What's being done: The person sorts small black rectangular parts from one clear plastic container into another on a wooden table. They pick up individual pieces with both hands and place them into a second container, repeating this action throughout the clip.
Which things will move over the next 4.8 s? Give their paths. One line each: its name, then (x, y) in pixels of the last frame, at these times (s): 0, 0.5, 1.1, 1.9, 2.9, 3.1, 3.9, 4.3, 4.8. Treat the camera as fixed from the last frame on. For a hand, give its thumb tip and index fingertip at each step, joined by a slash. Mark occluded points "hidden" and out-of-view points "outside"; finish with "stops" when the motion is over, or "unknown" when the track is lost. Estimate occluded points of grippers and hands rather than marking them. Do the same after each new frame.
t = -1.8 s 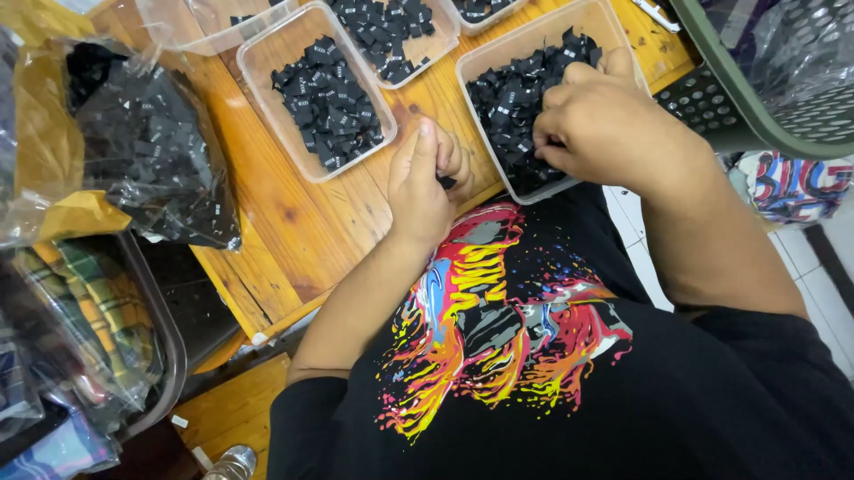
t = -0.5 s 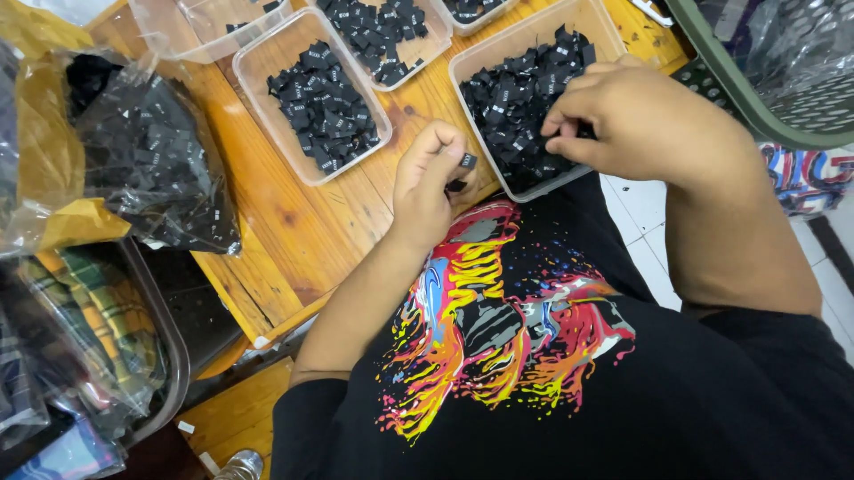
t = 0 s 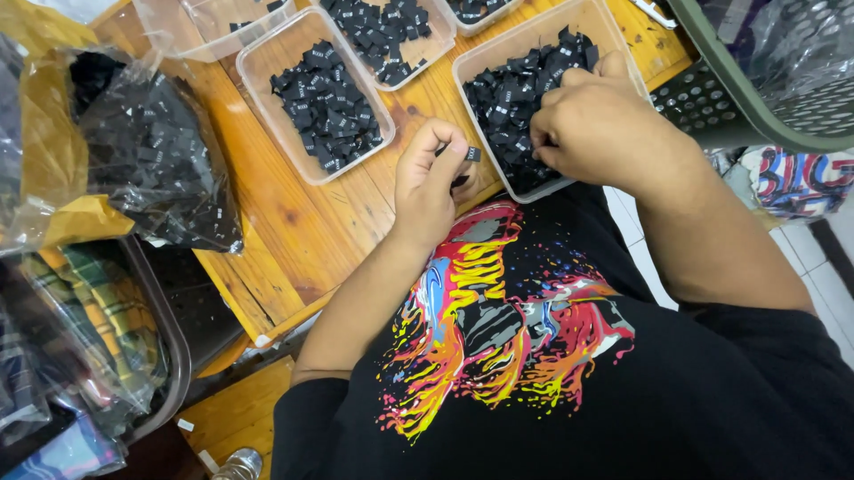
bunch of small black labels: (459, 177) (454, 175) (452, 187) (459, 185) (449, 180) (446, 179) (445, 189) (446, 181) (449, 167)
left hand: (462, 138)/(459, 159) (461, 163)/(438, 170) (463, 188)/(439, 175) (479, 149)/(466, 178) (449, 148)/(447, 170) (450, 153)/(439, 168) (453, 159)/(444, 171) (452, 147)/(465, 172) (492, 155)/(485, 154)
right hand: (543, 146)/(548, 146) (560, 132)/(553, 128) (559, 107)/(536, 87) (521, 156)/(506, 117) (609, 127)/(607, 104) (608, 134)/(603, 116) (562, 136)/(557, 132) (557, 119)/(556, 115) (502, 169)/(507, 163)

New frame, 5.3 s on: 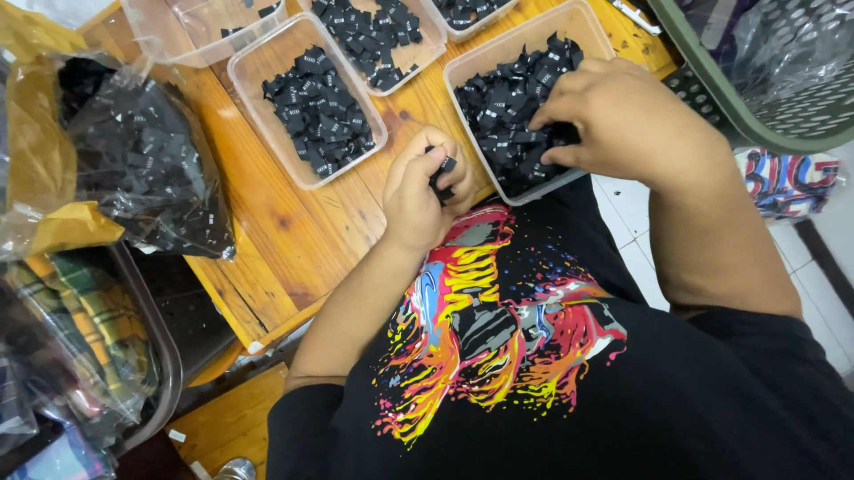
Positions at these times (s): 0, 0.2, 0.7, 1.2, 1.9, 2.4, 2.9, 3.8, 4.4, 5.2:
bunch of small black labels: (442, 180) (446, 181) (457, 194) (446, 168) (464, 188) (459, 187) (447, 190) (449, 190) (453, 191) (448, 168)
left hand: (445, 148)/(445, 166) (451, 154)/(464, 163) (455, 164)/(471, 168) (492, 159)/(491, 148) (463, 150)/(478, 169) (462, 150)/(483, 149) (455, 170)/(454, 168) (452, 173)/(455, 169) (462, 160)/(473, 166) (493, 161)/(491, 136)
right hand: (548, 161)/(536, 128) (537, 148)/(540, 137) (531, 138)/(535, 127) (509, 145)/(511, 141) (565, 158)/(553, 127) (548, 148)/(550, 142) (555, 120)/(538, 95) (542, 117)/(538, 114) (532, 136)/(526, 105) (508, 163)/(494, 130)

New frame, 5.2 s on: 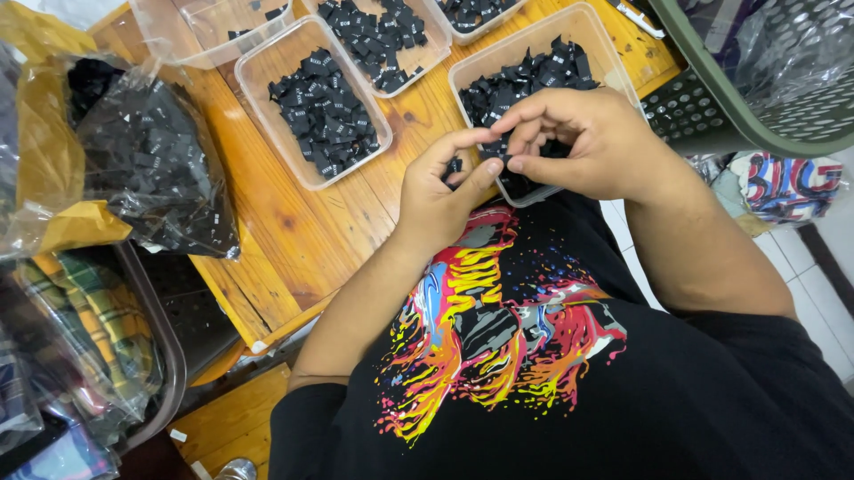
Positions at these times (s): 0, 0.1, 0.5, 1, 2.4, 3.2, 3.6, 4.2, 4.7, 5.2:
bunch of small black labels: (452, 169) (453, 169) (445, 167) (450, 186) (442, 201) (455, 198) (466, 200) (468, 197) (356, 137) (306, 103)
left hand: (497, 163)/(495, 138) (496, 162)/(495, 157) (477, 158)/(470, 162) (451, 175)/(442, 177) (456, 183)/(434, 186) (467, 159)/(452, 180) (471, 153)/(468, 187) (477, 154)/(476, 185) (377, 106)/(377, 139) (314, 83)/(308, 107)
right hand: (512, 164)/(498, 131) (512, 163)/(501, 128) (533, 130)/(516, 99) (541, 143)/(519, 122) (542, 155)/(546, 123) (523, 157)/(530, 149) (488, 156)/(486, 159) (485, 160)/(486, 162) (503, 140)/(483, 139) (400, 110)/(381, 105)

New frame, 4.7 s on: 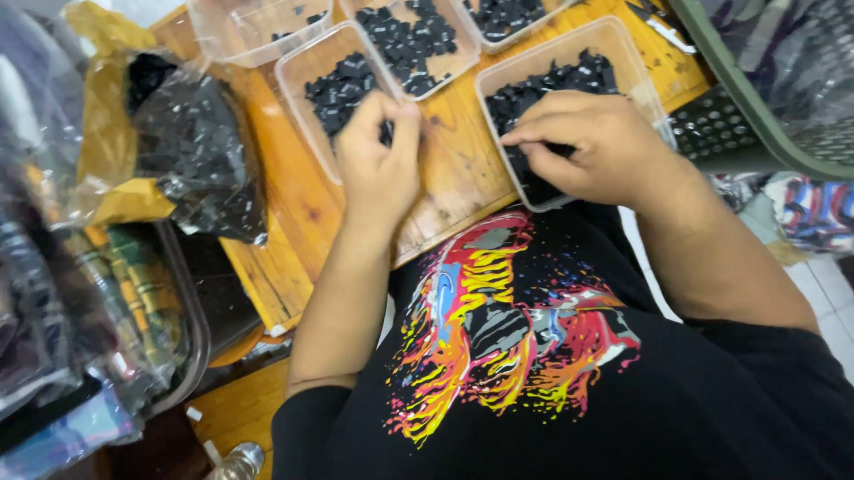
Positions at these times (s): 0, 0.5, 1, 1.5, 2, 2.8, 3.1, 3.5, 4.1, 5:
bunch of small black labels: (386, 132) (342, 99) (329, 103) hidden hidden hidden hidden hidden hidden hidden
left hand: (407, 104)/(405, 135) (351, 81)/(344, 103) (328, 85)/(338, 96) (305, 89)/(320, 77) (291, 109)/(309, 105) (478, 157)/(492, 165) (483, 158)/(496, 165) (484, 159)/(495, 163) (485, 133)/(502, 134) (530, 122)/(540, 107)
right hand: (526, 142)/(506, 140) (429, 109)/(411, 105) (394, 113)/(386, 115) (474, 96)/(455, 74) (563, 134)/(567, 91) (557, 116)/(547, 100) (553, 132)/(543, 99) (557, 137)/(542, 115) (550, 120)/(534, 102) (576, 108)/(581, 71)

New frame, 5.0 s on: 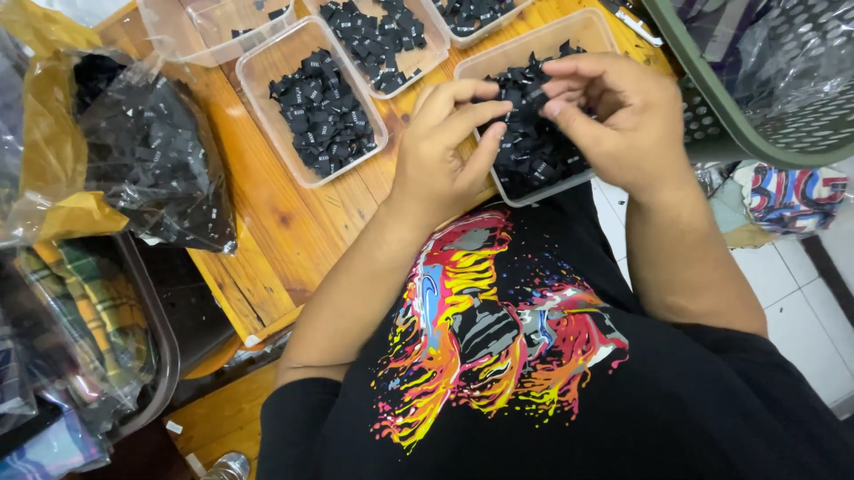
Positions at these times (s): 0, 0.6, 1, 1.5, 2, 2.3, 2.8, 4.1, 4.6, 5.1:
clear plastic container of black labels: (548, 108) (548, 108) (543, 111) (509, 126) stops
small stack of black labels: (534, 101) (507, 123) (491, 112) (451, 93) (457, 92) (457, 92) (472, 120) (472, 100) (481, 109) (497, 115)
left hand: (499, 122)/(508, 105) (501, 125)/(505, 113) (485, 116)/(492, 110) (445, 98)/(451, 89) (447, 98)/(451, 83) (446, 100)/(450, 85) (504, 133)/(493, 95) (480, 110)/(476, 76) (481, 111)/(488, 101) (491, 121)/(494, 116)
right hand: (545, 105)/(549, 67) (510, 127)/(525, 80) (587, 86)/(591, 56) (537, 89)/(528, 71) (491, 134)/(482, 109) (491, 126)/(492, 113) (519, 107)/(508, 103) (534, 140)/(538, 116) (525, 117)/(529, 110) (504, 126)/(503, 100)

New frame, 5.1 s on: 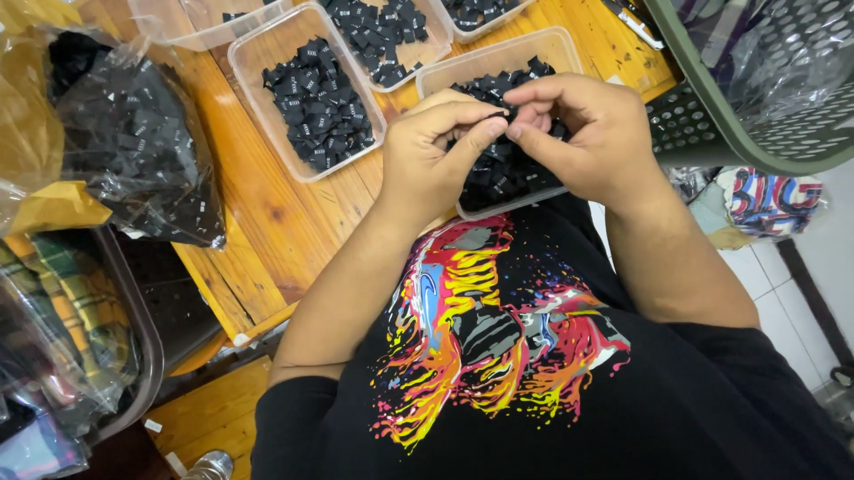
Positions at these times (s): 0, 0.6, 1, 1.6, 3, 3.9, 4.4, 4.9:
small stack of black labels: (504, 115) (489, 108) (483, 102) (485, 106) (489, 109) (501, 130) (493, 122) (503, 130)
small black label: hidden hidden hidden hidden (540, 118) (544, 123) (517, 134) (508, 131)
left hand: (500, 121)/(503, 116) (492, 121)/(492, 112) (487, 116)/(488, 110) (488, 119)/(492, 111) (490, 122)/(492, 109) (500, 137)/(505, 134) (498, 133)/(496, 125) (510, 146)/(504, 131)
right hand: (510, 127)/(510, 100) (579, 73)/(582, 66) (577, 126)/(574, 97) (574, 117)/(574, 112) (531, 116)/(543, 123) (555, 127)/(563, 127) (513, 143)/(529, 141) (508, 140)/(523, 143)

